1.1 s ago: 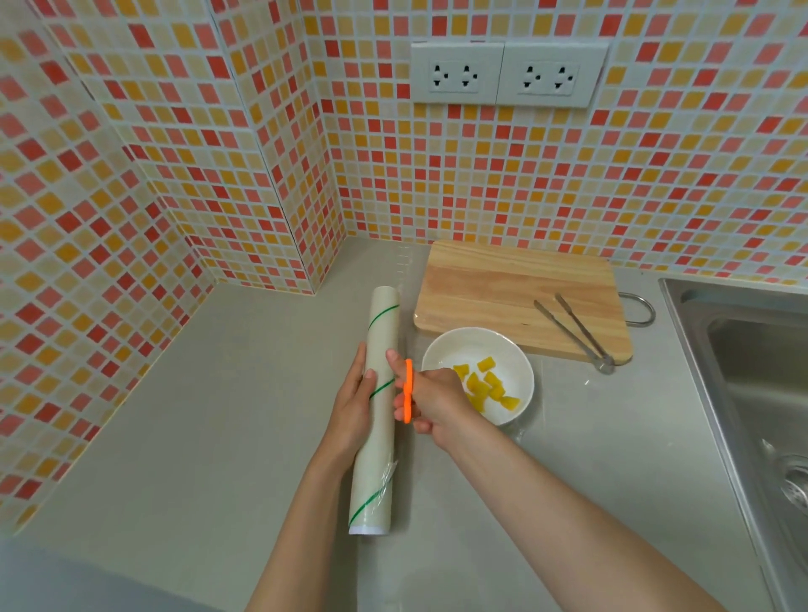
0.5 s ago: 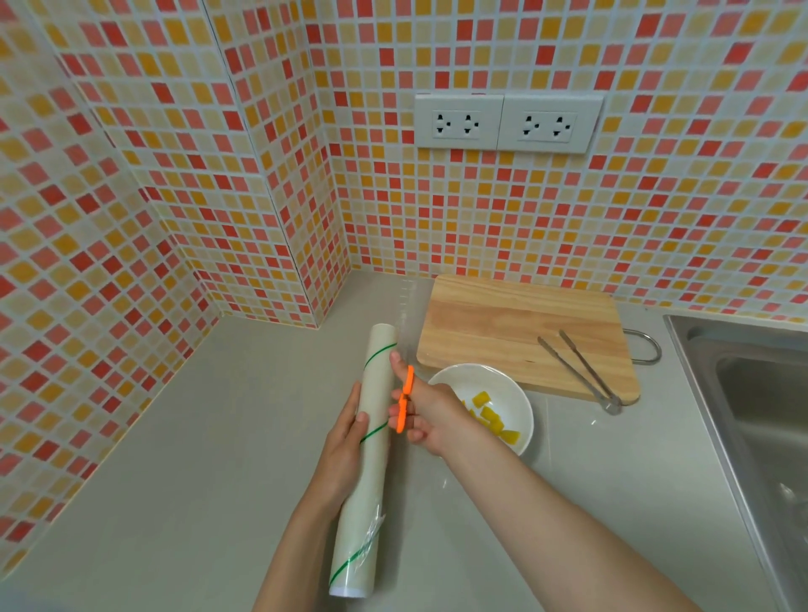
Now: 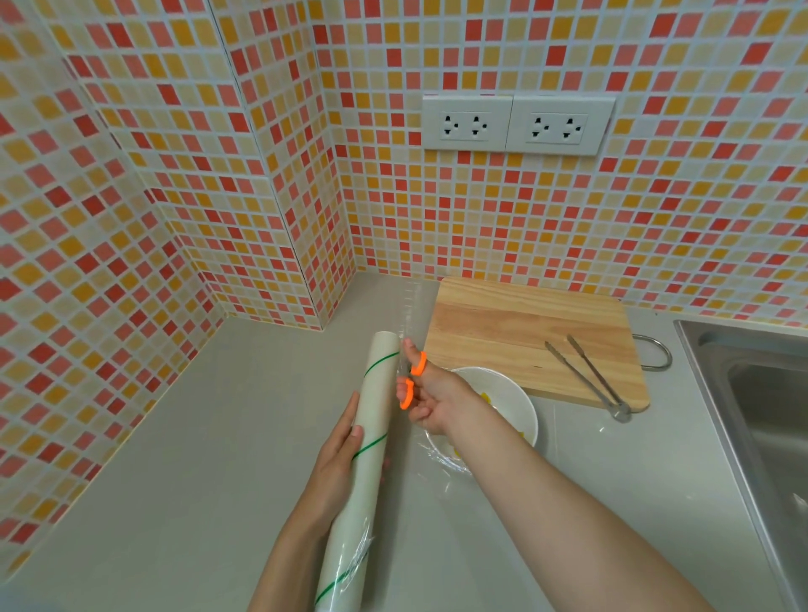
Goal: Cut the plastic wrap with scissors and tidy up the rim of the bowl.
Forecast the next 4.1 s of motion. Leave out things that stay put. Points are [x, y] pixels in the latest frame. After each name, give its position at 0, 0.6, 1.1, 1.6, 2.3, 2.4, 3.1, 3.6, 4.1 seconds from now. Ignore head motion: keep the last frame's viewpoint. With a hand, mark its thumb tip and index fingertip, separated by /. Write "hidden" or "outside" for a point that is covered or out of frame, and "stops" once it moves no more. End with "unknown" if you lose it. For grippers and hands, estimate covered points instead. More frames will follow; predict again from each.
plastic wrap roll with green stripes: [362, 473] [356, 423] [343, 414] [323, 412] [367, 389] stops
orange-handled scissors: [408, 368] [405, 310] [430, 266] [562, 390] [558, 419] [598, 401] stops
white bowl of yellow fruit pieces: [489, 415] [489, 415] [489, 415] [489, 415] [489, 415] [489, 415] [458, 398] [485, 396] [492, 395]
clear plastic wrap sheet: [465, 433] [465, 433] [465, 433] [465, 433] [465, 433] [453, 379] [458, 395] [483, 394] [490, 395]
left hand: [363, 423]/[358, 387] [356, 392]/[355, 355] [350, 392]/[336, 348] [341, 388]/[331, 345] [386, 344]/[381, 336] [394, 334]/[395, 332] [417, 332]/[412, 319] [454, 350]/[455, 325] [451, 331]/[439, 317]
right hand: [397, 338]/[405, 378] [400, 277]/[402, 324] [414, 274]/[415, 283] [561, 413]/[570, 402] [536, 406]/[548, 385] [503, 380]/[524, 345] [465, 334]/[464, 303] [521, 314]/[496, 314] [550, 328]/[519, 340]

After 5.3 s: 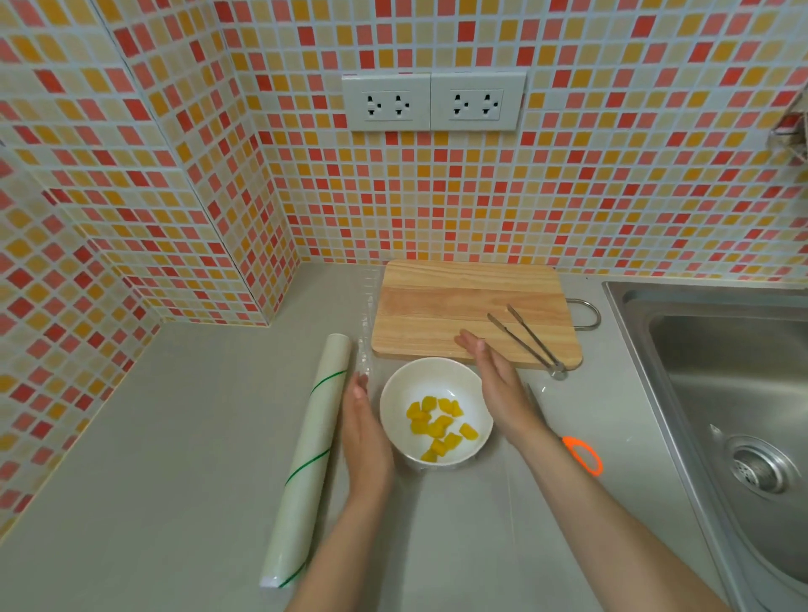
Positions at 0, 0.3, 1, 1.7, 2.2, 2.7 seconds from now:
white bowl of yellow fruit pieces: [437, 411] [432, 414] [425, 430] [435, 420] [438, 413] [436, 412]
clear plastic wrap sheet: [437, 411] [432, 414] [425, 430] [432, 418] [435, 411] [434, 410]
left hand: [355, 391]/[362, 373] [381, 425]/[370, 405] [334, 387]/[349, 368] [355, 385]/[380, 373] [383, 385]/[409, 371] [388, 387]/[406, 373]
right hand: [476, 341]/[458, 332] [473, 352]/[448, 346] [502, 432]/[506, 411] [516, 383]/[490, 367] [488, 375]/[463, 364] [484, 375]/[461, 364]

